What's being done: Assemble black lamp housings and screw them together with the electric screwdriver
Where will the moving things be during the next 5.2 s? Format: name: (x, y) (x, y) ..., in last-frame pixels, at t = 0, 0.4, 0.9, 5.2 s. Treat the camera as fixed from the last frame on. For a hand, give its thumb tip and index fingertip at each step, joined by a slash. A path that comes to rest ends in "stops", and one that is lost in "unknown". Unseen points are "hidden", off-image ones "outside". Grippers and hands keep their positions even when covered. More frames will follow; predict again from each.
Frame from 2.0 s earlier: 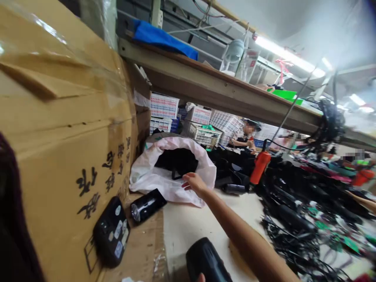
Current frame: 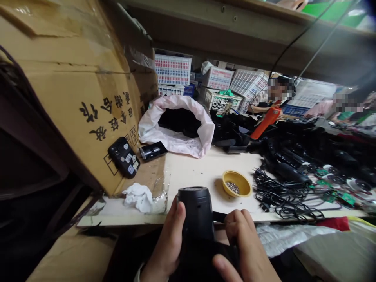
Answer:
black cylindrical lamp housing: (196, 222) (197, 220) (196, 220) (199, 250)
black U-shaped lamp handle: (221, 218) (223, 219) (222, 221) (231, 260)
right hand: (213, 257)/(224, 241) (213, 234)/(219, 229) (215, 222)/(217, 221) (234, 264)/(224, 253)

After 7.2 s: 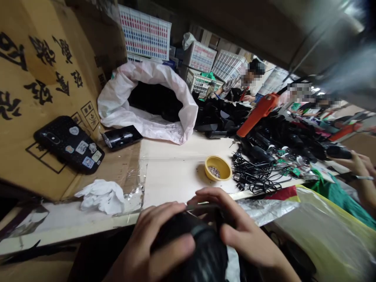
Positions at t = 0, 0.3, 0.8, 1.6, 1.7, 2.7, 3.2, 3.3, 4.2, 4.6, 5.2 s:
black cylindrical lamp housing: (188, 251) (160, 184) (161, 177) (160, 179) (160, 179) hidden hidden hidden (160, 179) stops
orange electric screwdriver: (257, 115) (257, 115) (257, 115) (257, 115) (257, 115) (257, 115) (257, 115) (257, 115) (213, 118) (215, 122) (195, 124)
black U-shaped lamp handle: (209, 213) (179, 173) (174, 171) (176, 177) (174, 178) hidden hidden hidden (179, 179) (179, 179) (171, 183)
left hand: (171, 258)/(183, 214) (166, 178)/(154, 165) (166, 177)/(163, 170) (165, 181)/(165, 174) (166, 182)/(164, 173) unknown
right hand: (219, 236)/(197, 197) (215, 165)/(213, 169) (208, 171)/(211, 170) (187, 166)/(180, 166) (175, 170)/(168, 174) (160, 183)/(169, 171) (215, 129)/(227, 129) (255, 111)/(269, 110) (180, 130)/(190, 122) (175, 134)/(184, 129) (158, 143)/(166, 142)

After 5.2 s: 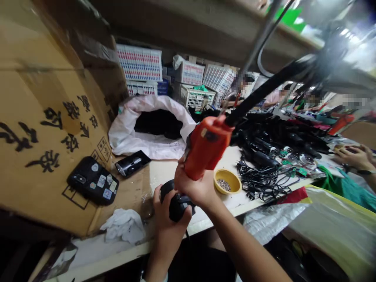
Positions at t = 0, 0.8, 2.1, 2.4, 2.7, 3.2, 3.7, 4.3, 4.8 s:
black cylindrical lamp housing: (175, 202) (187, 196) (192, 199) (191, 201) (191, 200) (191, 200) (189, 199) (191, 200) (192, 200)
orange electric screwdriver: (203, 153) (245, 133) (245, 133) (245, 133) (245, 133) (245, 133) (245, 133) (244, 146) (240, 150)
black U-shaped lamp handle: (186, 203) (171, 197) (185, 203) (185, 203) stops
left hand: (185, 205)/(177, 191) (165, 198)/(158, 183) (191, 200)/(192, 197) (190, 201)/(193, 197) (189, 200)/(192, 195) (189, 200)/(192, 197) (188, 197)/(189, 197) (191, 200)/(193, 199) (191, 201)/(192, 199)
right hand: (174, 172)/(180, 170) (196, 232)/(199, 166) (229, 190)/(228, 193) (205, 199)/(203, 200) (200, 199)/(195, 200) (194, 202)/(200, 192) (228, 148)/(239, 142) (228, 150)/(226, 159) (221, 157)/(220, 163)

